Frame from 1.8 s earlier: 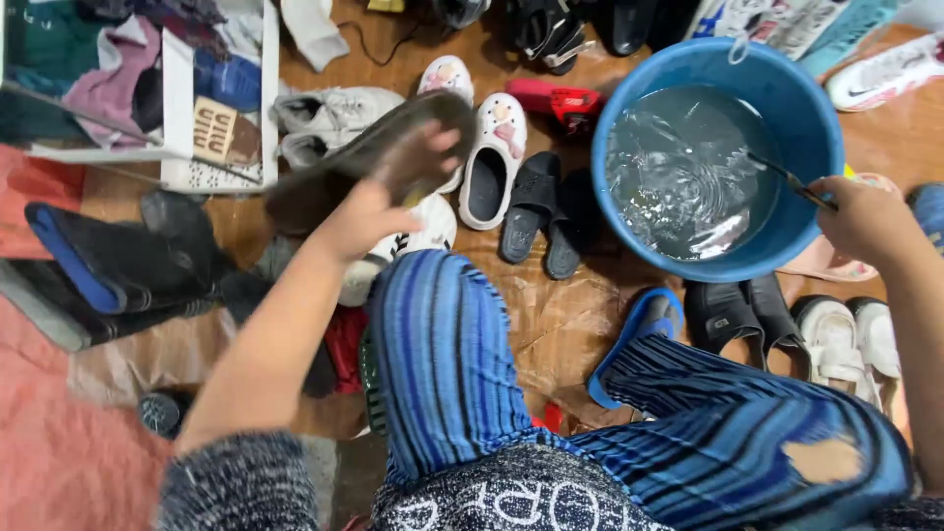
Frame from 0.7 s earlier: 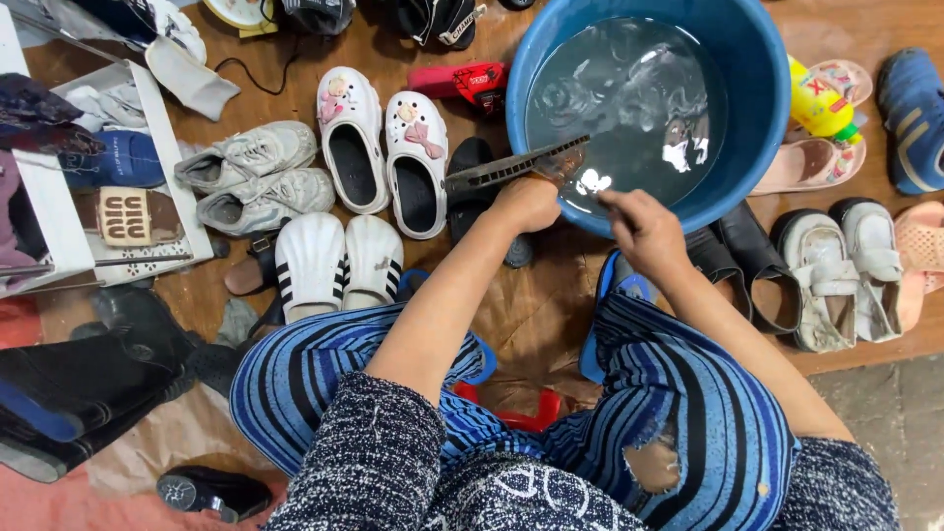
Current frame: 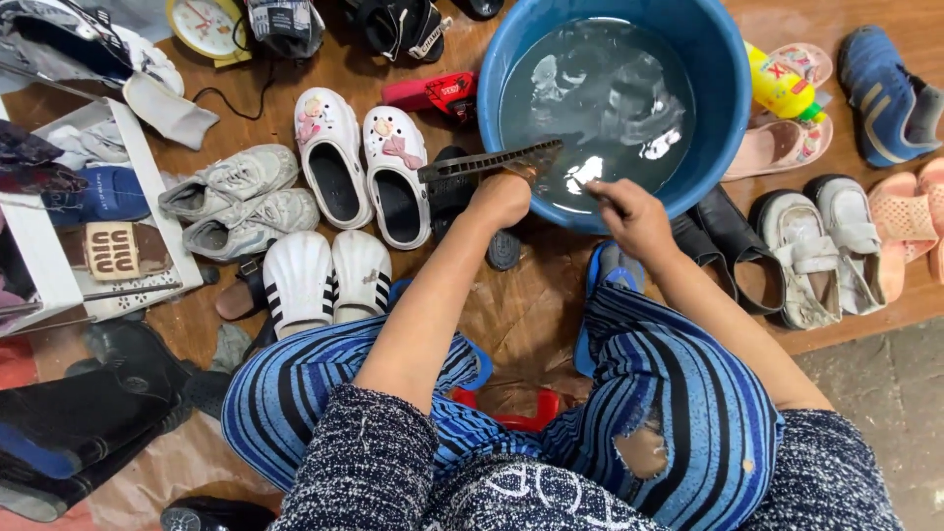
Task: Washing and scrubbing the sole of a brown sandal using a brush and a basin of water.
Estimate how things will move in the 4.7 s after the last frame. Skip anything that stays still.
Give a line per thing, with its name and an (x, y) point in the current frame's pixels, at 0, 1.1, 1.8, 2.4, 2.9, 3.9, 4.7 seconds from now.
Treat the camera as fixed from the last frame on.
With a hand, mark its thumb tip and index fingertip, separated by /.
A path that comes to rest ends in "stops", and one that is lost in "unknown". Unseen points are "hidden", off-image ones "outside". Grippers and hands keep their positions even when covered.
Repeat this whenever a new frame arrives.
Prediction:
brown slide sandal: (491, 161) (494, 164) (500, 173) (576, 55) (546, 93) (645, 184) (511, 126)
small dark scrubbing brush: (578, 187) (546, 180) (560, 135) (624, 2) (586, 45) (678, 149) (558, 77)
left hand: (522, 186)/(526, 195) (530, 193)/(529, 193) (532, 198)/(545, 190) (297, 287)/(316, 279) (279, 271)/(294, 265) (290, 288)/(299, 283) (546, 186)/(539, 160)
right hand: (603, 203)/(589, 187) (576, 211)/(565, 189) (584, 187)/(583, 134) (681, 43)/(696, 37) (636, 56)/(616, 29) (723, 164)/(712, 155) (593, 116)/(595, 98)

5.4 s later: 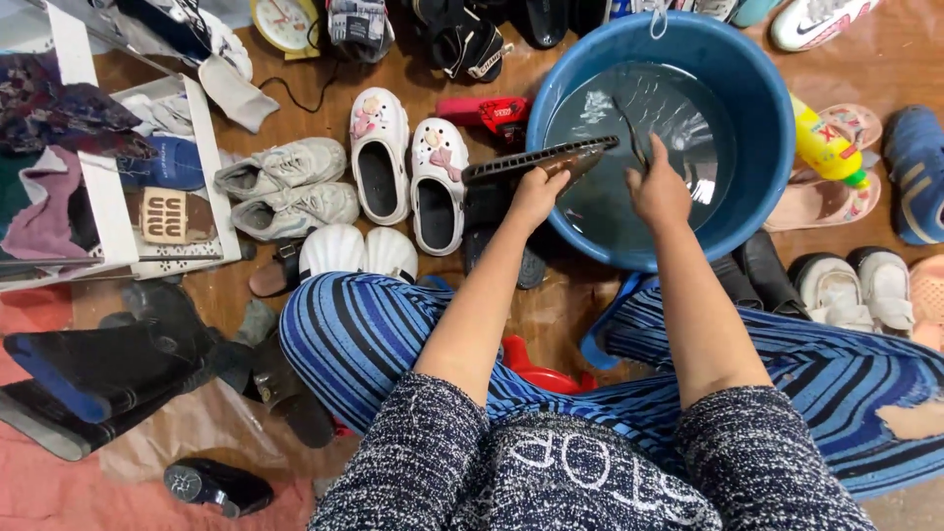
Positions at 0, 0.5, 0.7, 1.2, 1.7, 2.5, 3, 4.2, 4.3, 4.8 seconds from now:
brown slide sandal: (540, 159) (529, 153) (530, 152) (524, 152) (528, 150) (527, 149) (528, 150) (547, 142) stops
small dark scrubbing brush: (633, 136) (608, 167) (579, 172) (614, 161) (572, 171) (553, 162) (572, 163) (637, 169) (630, 151) (583, 152)
left hand: (572, 167)/(572, 175) (561, 163)/(552, 182) (566, 165)/(553, 183) (557, 160)/(551, 172) (561, 161)/(554, 179) (555, 164)/(547, 183) (566, 170)/(550, 186) (505, 159)/(491, 145) (511, 157)/(495, 144) (518, 159)/(502, 146)
right hand: (632, 173)/(655, 137) (626, 210)/(621, 173) (599, 210)/(591, 180) (626, 203)/(624, 170) (588, 209)/(578, 177) (580, 208)/(572, 177) (591, 203)/(585, 172) (645, 201)/(643, 180) (640, 189)/(637, 160) (605, 197)/(594, 168)

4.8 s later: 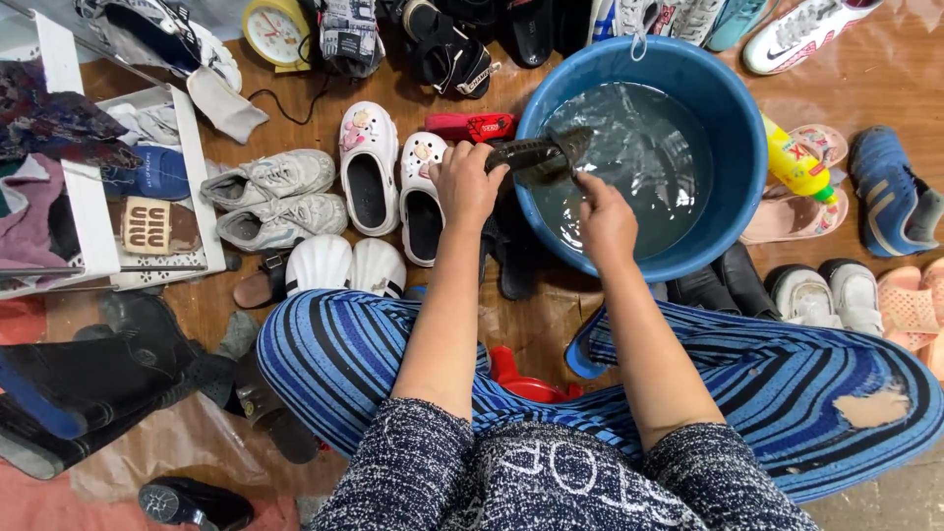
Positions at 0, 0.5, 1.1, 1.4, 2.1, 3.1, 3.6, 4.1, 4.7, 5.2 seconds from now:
small dark scrubbing brush: (569, 164) (558, 175) (587, 173) (621, 205) (578, 172) (602, 168) (588, 153) (580, 160) (620, 154) (578, 168)
left hand: (506, 170)/(491, 157) (501, 169)/(487, 159) (498, 174)/(484, 164) (497, 175)/(483, 165) (496, 177)/(481, 166) (489, 176)/(475, 170) (487, 178)/(470, 181) (486, 176)/(467, 184) (502, 176)/(486, 168) (509, 169)/(496, 165)
right hand: (590, 207)/(580, 179) (572, 213)/(563, 182) (600, 205)/(595, 177) (637, 228)/(630, 215) (600, 211)/(589, 182) (623, 205)/(610, 179) (606, 192)/(596, 165) (594, 197)/(586, 169) (640, 196)/(631, 173) (601, 207)/(588, 176)

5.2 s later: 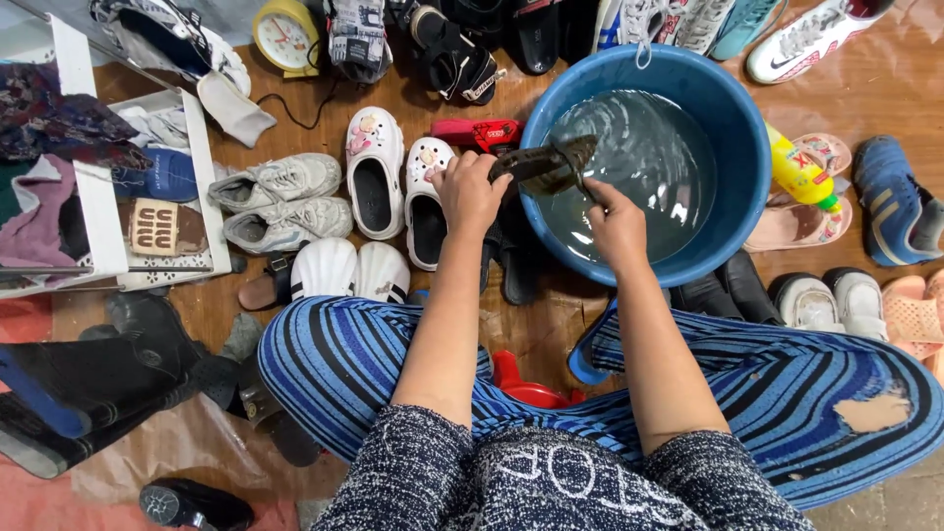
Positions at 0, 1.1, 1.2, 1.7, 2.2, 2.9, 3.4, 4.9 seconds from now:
small dark scrubbing brush: (577, 174) (594, 172) (612, 170) (568, 173) (599, 171) (622, 210) (601, 174) (587, 166)
left hand: (508, 173)/(495, 169) (495, 180)/(481, 170) (497, 181)/(482, 172) (498, 181)/(484, 172) (497, 178)/(486, 172) (486, 178)/(469, 176) (492, 172)/(477, 168) (486, 182)/(474, 184)
right hand: (598, 213)/(586, 182) (611, 206)/(603, 177) (625, 202)/(617, 174) (586, 207)/(575, 180) (609, 200)/(603, 176) (628, 224)/(624, 214) (620, 201)/(607, 175) (600, 206)/(593, 175)

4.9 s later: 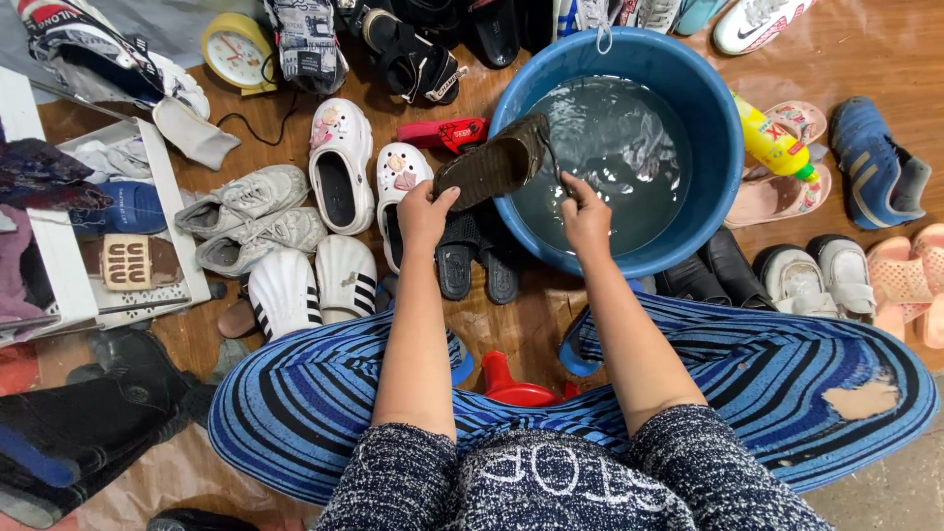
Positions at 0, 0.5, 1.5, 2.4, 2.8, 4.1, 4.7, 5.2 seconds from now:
small dark scrubbing brush: (556, 165) (521, 164) (595, 179) (547, 176) (553, 164) (534, 169) (522, 178) (532, 191)
right hand: (573, 205)/(563, 174) (535, 200)/(526, 171) (597, 209)/(603, 193) (567, 213)/(555, 185) (566, 205)/(558, 176) (546, 206)/(539, 176) (538, 223)/(530, 194) (553, 237)/(541, 207)

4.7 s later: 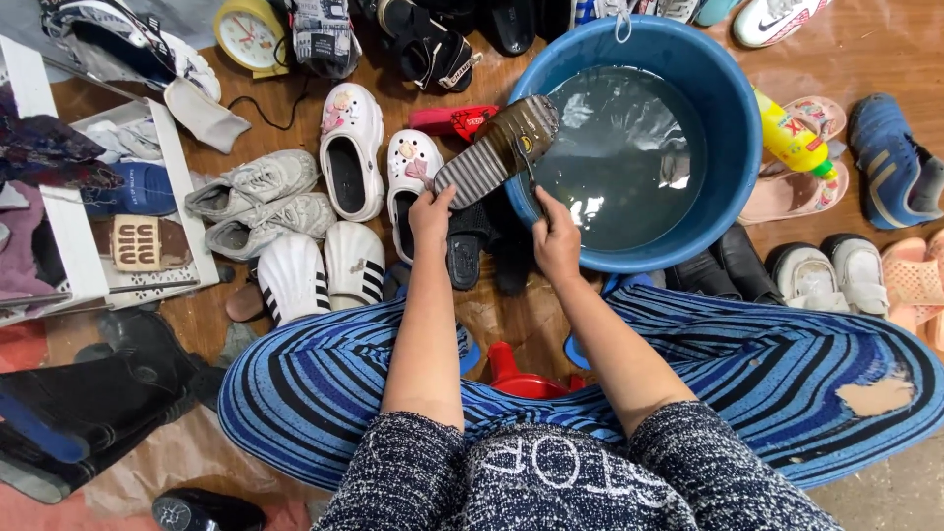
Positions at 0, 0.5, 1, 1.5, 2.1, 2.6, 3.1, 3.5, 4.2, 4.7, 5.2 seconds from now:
brown slide sandal: (496, 153) (500, 153) (497, 152) (500, 151) (496, 158) (506, 149) (501, 151) (506, 158) (506, 171) (502, 162) (512, 162)
small dark scrubbing brush: (529, 171) (538, 185) (563, 175) (587, 170) (562, 167) (582, 154) (601, 196) (588, 167) (574, 181) (571, 154) (572, 170)
left hand: (452, 183)/(433, 191) (454, 182)/(434, 191) (454, 182)/(432, 192) (461, 187)/(452, 189) (452, 183)/(450, 196) (460, 180)/(459, 194) (456, 183)/(457, 199) (463, 188)/(461, 201) (468, 191)/(452, 190) (468, 186)/(458, 174) (474, 186)/(463, 173)
right hand: (544, 217)/(537, 187) (558, 232)/(548, 201) (575, 215)/(571, 183) (599, 205)/(595, 192) (573, 197)/(572, 184) (592, 193)/(591, 179) (624, 213)/(620, 209) (596, 183)/(594, 169) (587, 199)/(583, 188) (586, 191)/(582, 178) (587, 191)/(581, 174)

